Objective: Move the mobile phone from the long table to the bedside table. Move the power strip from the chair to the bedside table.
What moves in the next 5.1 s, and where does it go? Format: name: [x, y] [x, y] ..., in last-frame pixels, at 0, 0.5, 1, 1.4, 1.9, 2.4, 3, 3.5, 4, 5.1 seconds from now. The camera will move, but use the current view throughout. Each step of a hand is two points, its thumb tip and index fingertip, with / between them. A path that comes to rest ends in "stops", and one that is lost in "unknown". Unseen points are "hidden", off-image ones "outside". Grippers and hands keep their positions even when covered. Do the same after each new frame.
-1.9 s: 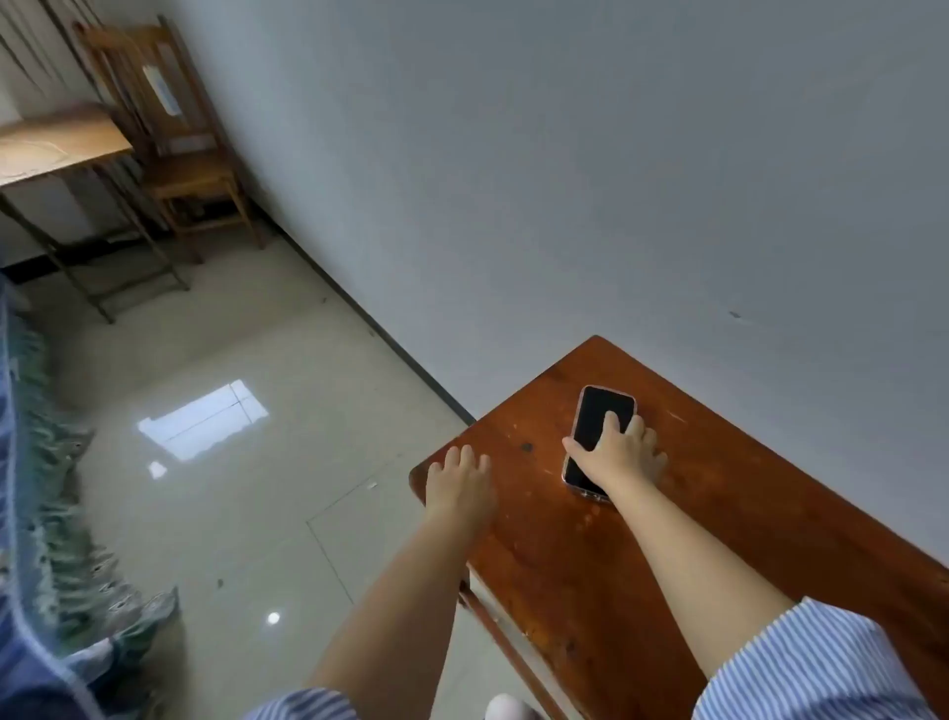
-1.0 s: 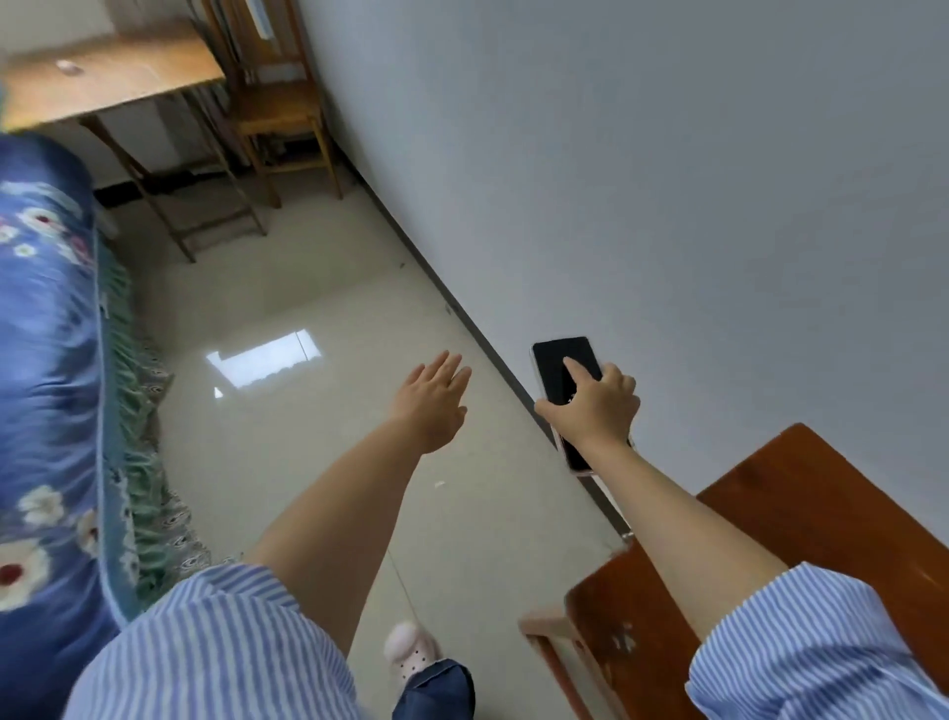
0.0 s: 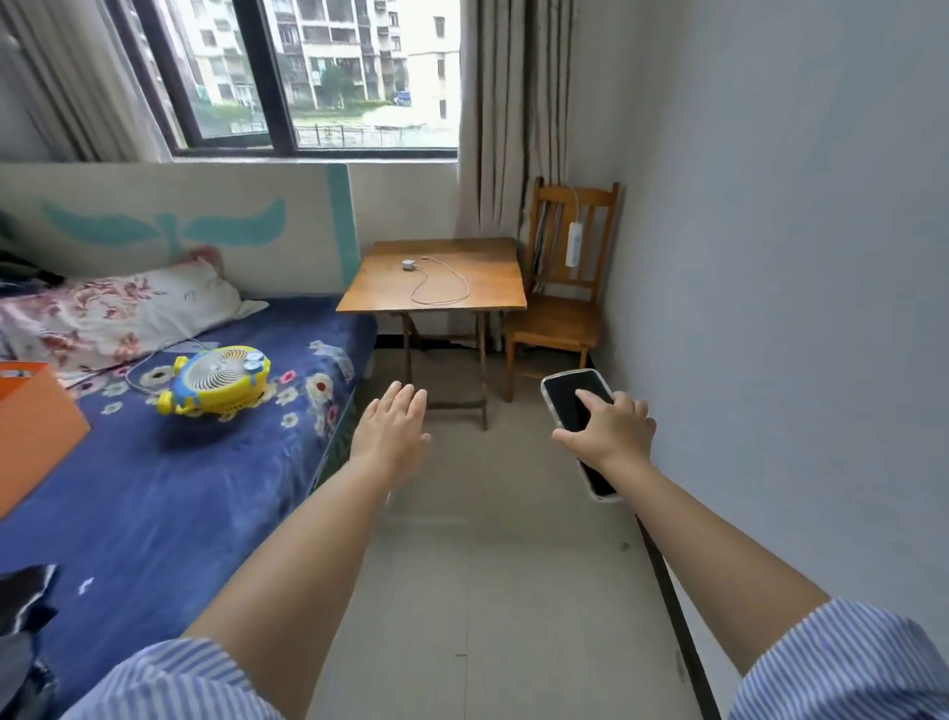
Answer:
black mobile phone in clear case: [589, 434] [489, 280] [455, 251] [409, 259] [382, 278] [375, 284] stops
left hand: [426, 424]/[419, 379] [390, 273]/[385, 253] [389, 254]/[383, 242] [361, 265]/[354, 260] [354, 291]/[347, 287] [359, 301]/[348, 297] [421, 234]/[417, 232] [512, 194]/[508, 193] [551, 178]/[546, 177] [568, 196]/[566, 203]
right hand: [557, 428]/[581, 390] [468, 273]/[482, 255] [438, 248]/[446, 237] [396, 257]/[401, 253] [370, 278]/[375, 271] [366, 284]/[371, 275] [441, 230]/[443, 231] [544, 192]/[544, 193] [585, 173]/[586, 172] [587, 192]/[584, 189]

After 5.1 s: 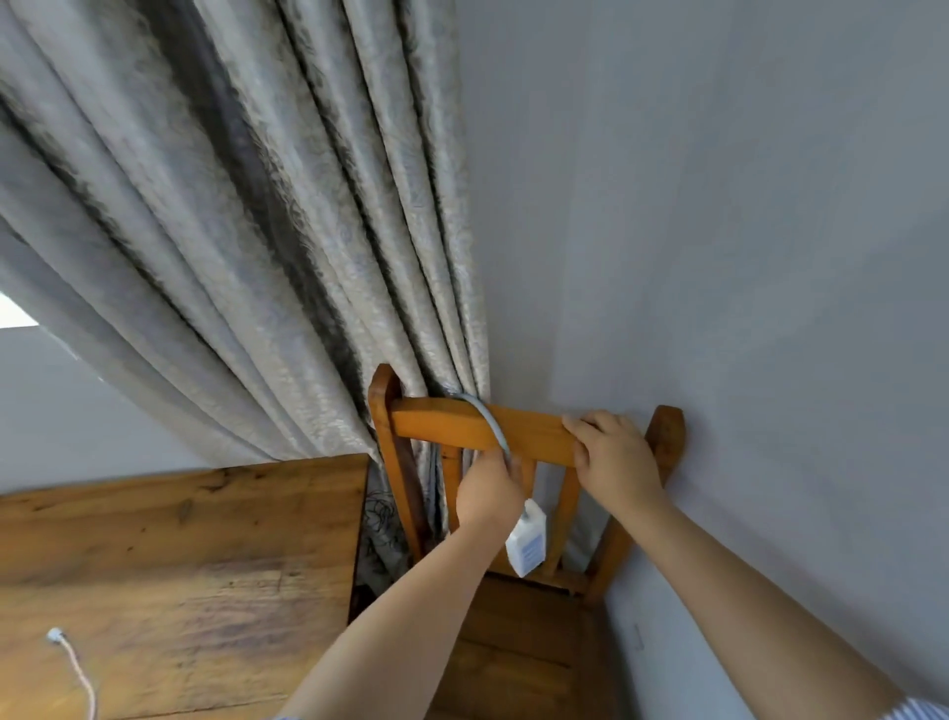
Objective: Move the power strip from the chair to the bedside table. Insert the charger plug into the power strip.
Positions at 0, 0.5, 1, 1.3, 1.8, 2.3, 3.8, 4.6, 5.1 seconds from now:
white power strip: [526, 537] [363, 571] [351, 505] [300, 578] outside outside [204, 590] [183, 592] [183, 592]
white charger plug: outside outside outside outside outside outside outside outside [116, 715]
white charging cable: [80, 675] [80, 675] [80, 675] [80, 675] [80, 675] [80, 675] [80, 675] [80, 675] outside
left hand: [513, 452]/[507, 469] [360, 394]/[363, 418] [340, 384]/[338, 397] [306, 416]/[305, 433] [119, 601]/[121, 618] outside/[110, 653] [148, 624]/[155, 571] outside outside/[96, 711]
right hand: [581, 446]/[568, 422] [516, 427]/[507, 405] [519, 429]/[507, 404] [469, 433]/[453, 407] [282, 562]/[247, 541] [260, 631]/[250, 665] [283, 577]/[281, 557] [118, 708]/[120, 668] [199, 691]/[178, 675]

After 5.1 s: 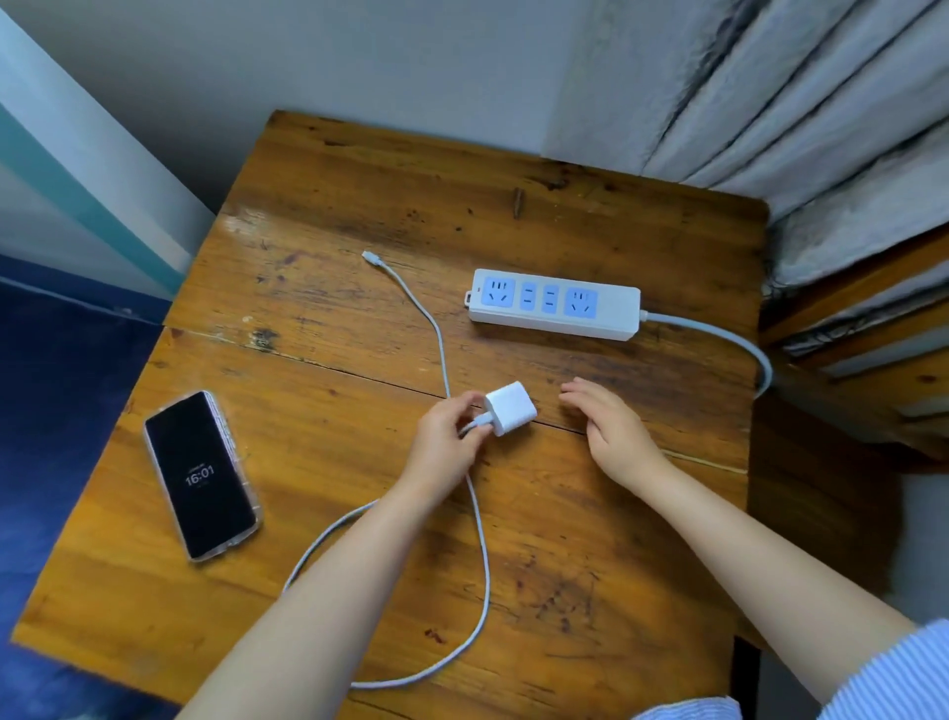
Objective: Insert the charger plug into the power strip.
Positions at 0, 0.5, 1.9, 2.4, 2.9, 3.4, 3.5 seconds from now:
white charger plug: [509, 407] [547, 442] [563, 283] [557, 280] [554, 284] stops
white charging cable: [477, 609] [479, 595] [482, 528] [490, 518] stops
left hand: [481, 424]/[479, 394] [442, 402]/[430, 366] [444, 367]/[437, 332] [439, 369]/[436, 331] [379, 409]/[386, 374] [359, 458]/[370, 445] [373, 456]/[380, 449]
right hand: [593, 416]/[557, 390] [546, 454]/[528, 410] [554, 306]/[558, 268] [543, 307]/[554, 260] [543, 311]/[550, 266] [504, 436]/[507, 414] [516, 439]/[509, 428]

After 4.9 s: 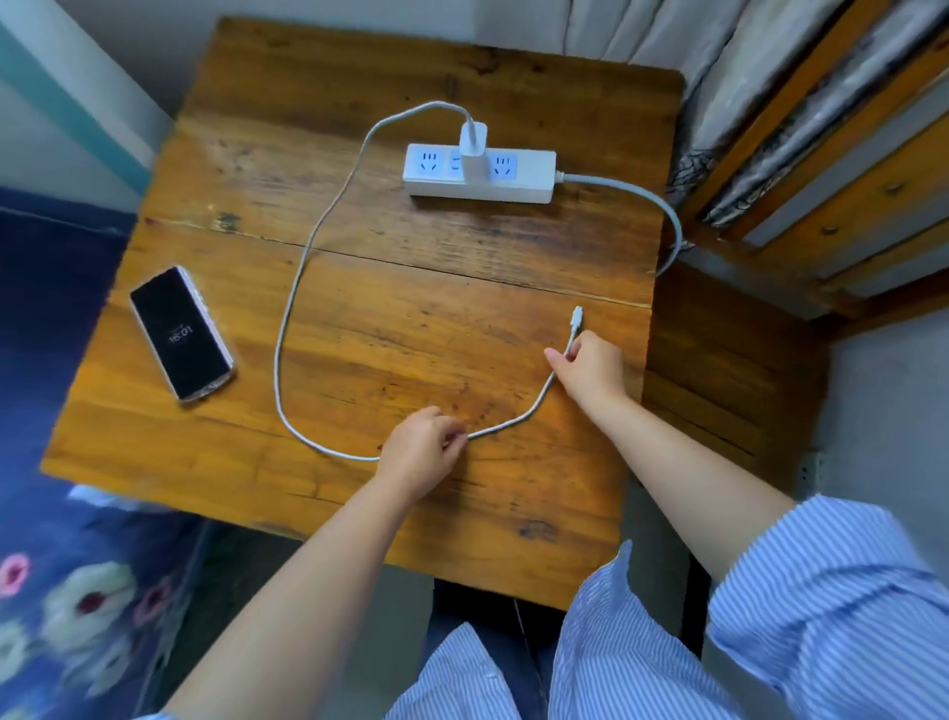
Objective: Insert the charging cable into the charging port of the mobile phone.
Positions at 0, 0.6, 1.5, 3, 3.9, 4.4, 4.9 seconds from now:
black mobile phone in clear case: [182, 334] [158, 327] [170, 332] [222, 364] [187, 335] [214, 311] [221, 297]
white charging cable: [356, 453] [266, 446] [227, 437] [201, 465] [212, 444] [254, 419] [256, 420]
left hand: [462, 432]/[462, 432] [187, 393]/[205, 335] [171, 372]/[240, 332] [233, 417]/[252, 322] [211, 380]/[226, 291] [248, 349]/[274, 269] [255, 335]/[276, 267]
right hand: [546, 346]/[561, 359] [369, 319]/[365, 319] [315, 373]/[317, 364] [269, 352]/[279, 358] [297, 368]/[303, 366] [374, 345]/[379, 341] [389, 346]/[393, 333]

